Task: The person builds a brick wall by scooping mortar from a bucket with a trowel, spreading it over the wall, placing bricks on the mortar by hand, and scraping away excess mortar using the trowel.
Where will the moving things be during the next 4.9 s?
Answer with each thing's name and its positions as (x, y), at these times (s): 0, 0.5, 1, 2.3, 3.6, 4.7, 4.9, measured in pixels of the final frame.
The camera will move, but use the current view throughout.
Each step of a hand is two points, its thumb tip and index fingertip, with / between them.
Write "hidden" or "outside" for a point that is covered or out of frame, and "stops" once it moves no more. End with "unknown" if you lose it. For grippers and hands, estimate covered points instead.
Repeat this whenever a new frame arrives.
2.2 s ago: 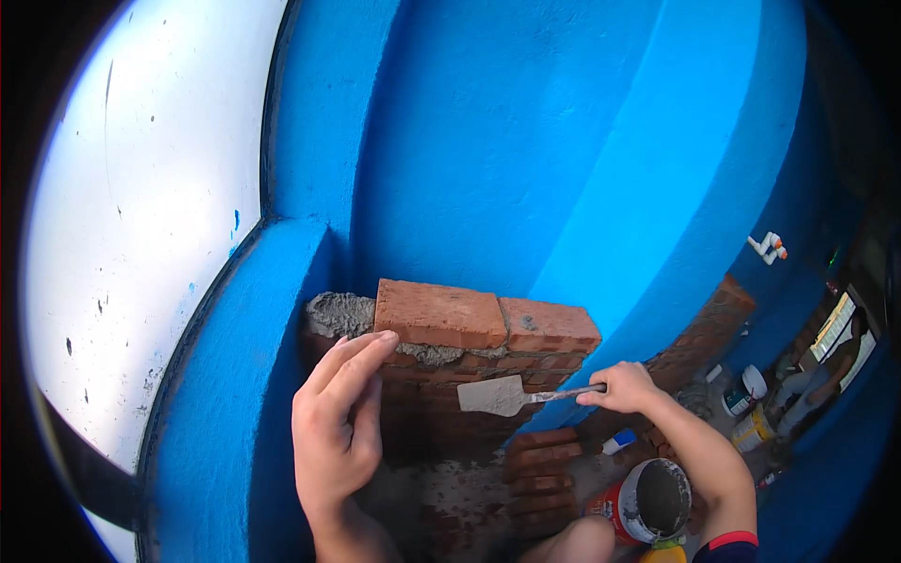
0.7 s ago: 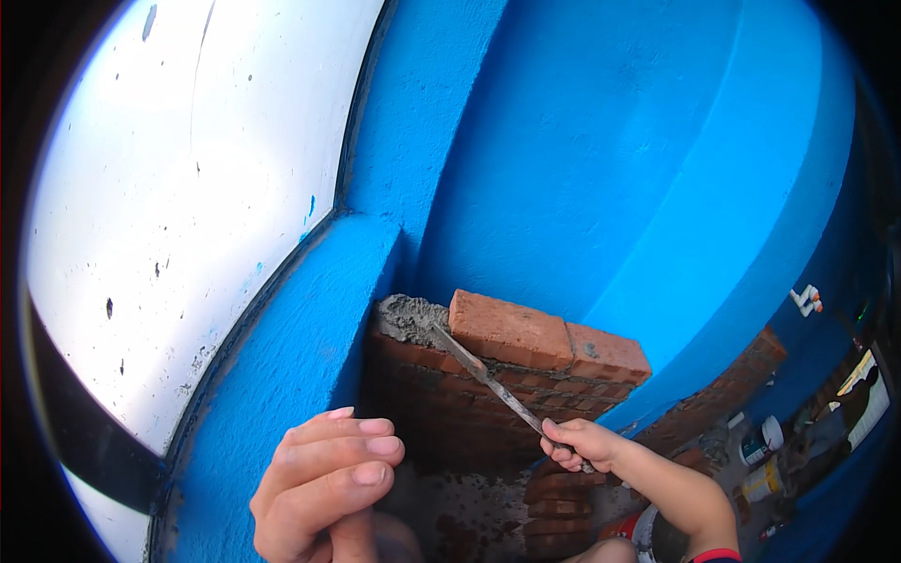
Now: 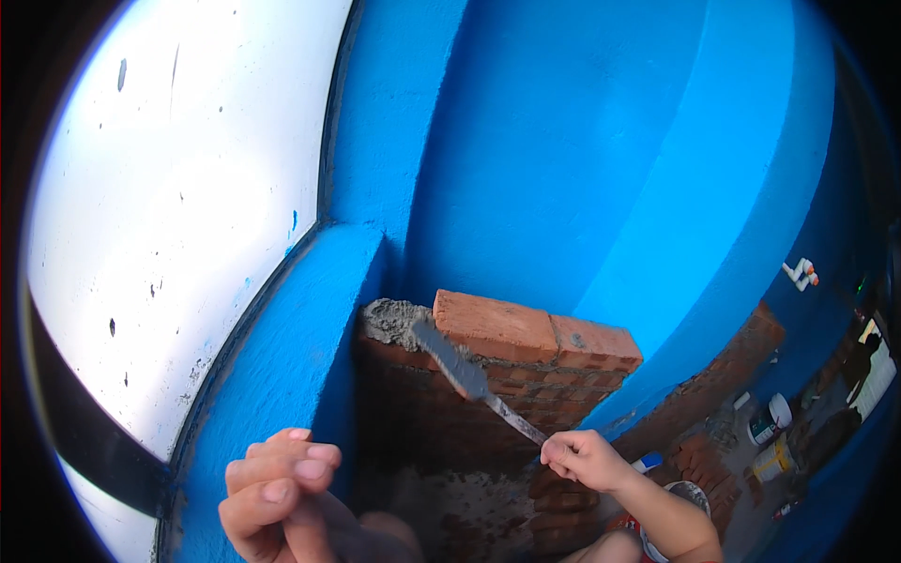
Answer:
metal brick trowel: (486, 394) (462, 323) (530, 253) (537, 321) (520, 412) (460, 344) (535, 383)
left hand: (292, 500)/(274, 477) (325, 487)/(319, 459) (437, 361)/(449, 320) (427, 363)/(446, 322) (468, 393)/(453, 337) (303, 524)/(239, 473) (366, 504)/(330, 449)
right hand: (547, 440)/(546, 463) (513, 387)/(509, 427) (565, 346)/(569, 308) (578, 374)/(574, 350) (554, 433)/(550, 433) (504, 407)/(498, 444) (569, 444)/(558, 480)

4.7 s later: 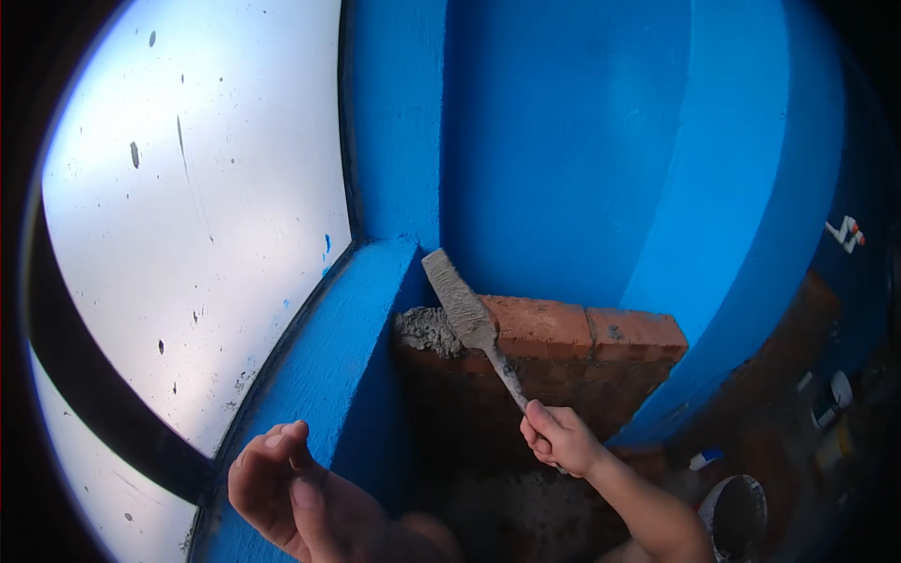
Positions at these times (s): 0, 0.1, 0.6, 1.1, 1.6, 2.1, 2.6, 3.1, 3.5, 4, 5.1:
metal brick trowel: (487, 345) (563, 380) (767, 504) (715, 520) (680, 510) (677, 502) (655, 527) hidden hidden hidden (437, 292)
red half brick: hidden hidden (660, 475) (628, 488) (613, 500) (611, 499) (581, 501) (476, 305) (438, 295) (430, 310) hidden
left hand: (295, 496)/(243, 447) (349, 484)/(315, 433) (612, 481)/(623, 468) (615, 507)/(612, 477) (595, 520)/(602, 478) (598, 519)/(597, 480) (560, 491)/(577, 475) (454, 355)/(473, 261) (423, 336)/(443, 262) (434, 354)/(451, 282) unknown
right hand: (533, 405)/(528, 443) (600, 442)/(589, 480) (735, 524)/(726, 542) (694, 553)/outside (662, 531)/(648, 538) (665, 537)/(654, 543) outside (650, 530)/(640, 536) (650, 531)/(641, 538) (654, 528)/(644, 535) (499, 347)/(490, 322)

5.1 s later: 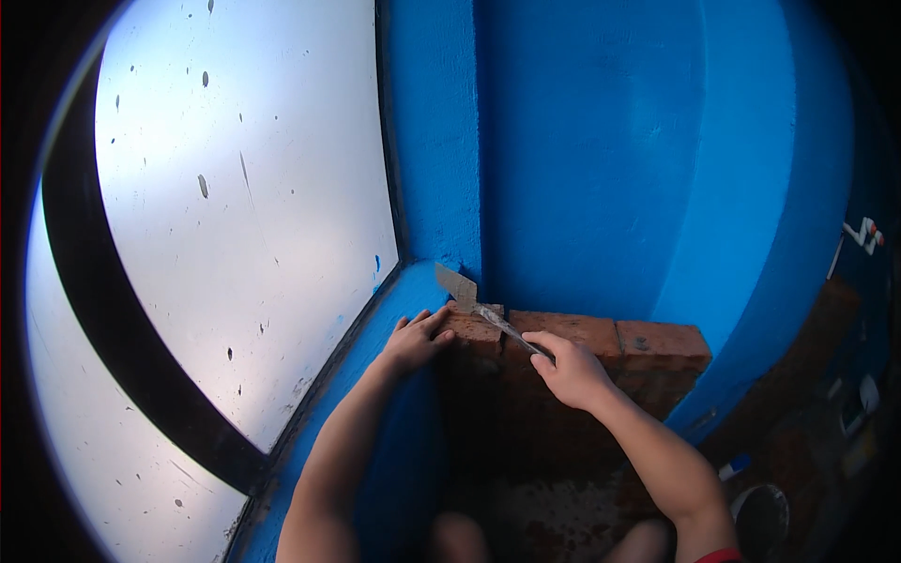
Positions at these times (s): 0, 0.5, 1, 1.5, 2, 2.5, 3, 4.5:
metal brick trowel: (481, 310) (485, 289) (488, 265) (483, 280) (481, 262) (485, 318) (482, 283) (554, 401)
right hand: (537, 359)/(530, 337) (541, 344)/(536, 323) (547, 340)/(540, 315) (545, 335)/(538, 313) (542, 332)/(534, 311) (542, 363)/(536, 348) (535, 342)/(529, 323) (603, 415)/(615, 410)

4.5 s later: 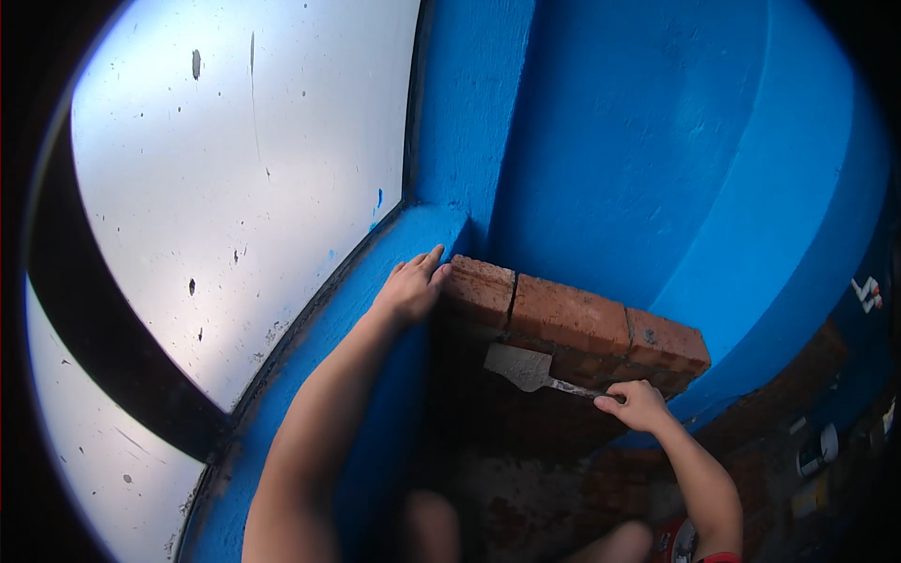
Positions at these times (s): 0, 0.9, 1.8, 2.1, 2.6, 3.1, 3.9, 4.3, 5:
metal brick trowel: (546, 380) (514, 305) (516, 307) (545, 303) (556, 305) (557, 508) (574, 542) (581, 540) hidden
left hand: (449, 267)/(437, 245) (411, 235)/(394, 227) (425, 242)/(405, 230) unknown
right hand: (597, 404)/(607, 400) (564, 360)/(559, 392) (528, 342)/(518, 359) (551, 350)/(540, 369) (564, 364)/(549, 384) (550, 526)/(558, 541) (566, 533)/(576, 548) (573, 528)/(584, 540) (559, 523)/(564, 523)

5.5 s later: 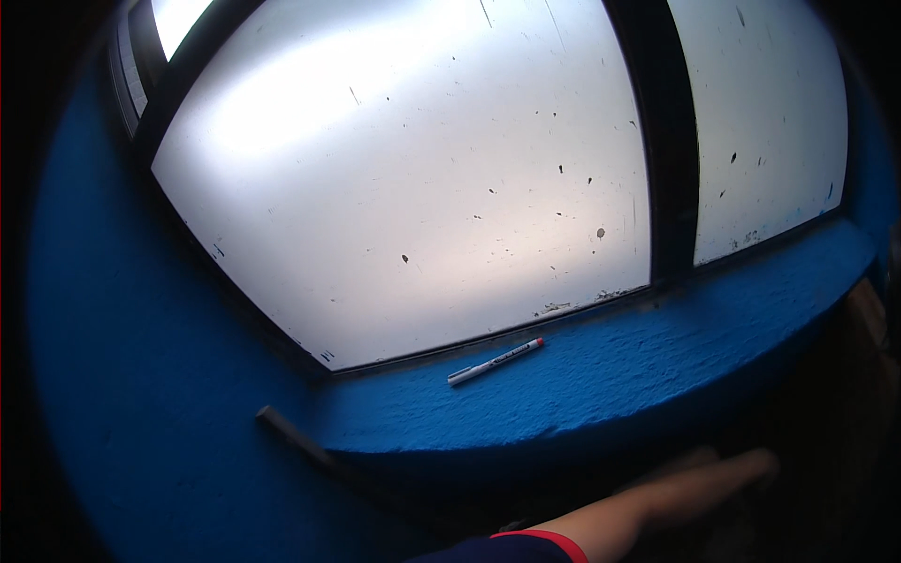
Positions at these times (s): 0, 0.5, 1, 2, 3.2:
left hand: (725, 513)/(725, 502) (722, 506)/(721, 496) (726, 502)/(725, 493) (736, 481)/(736, 473) (733, 476)/(734, 472)

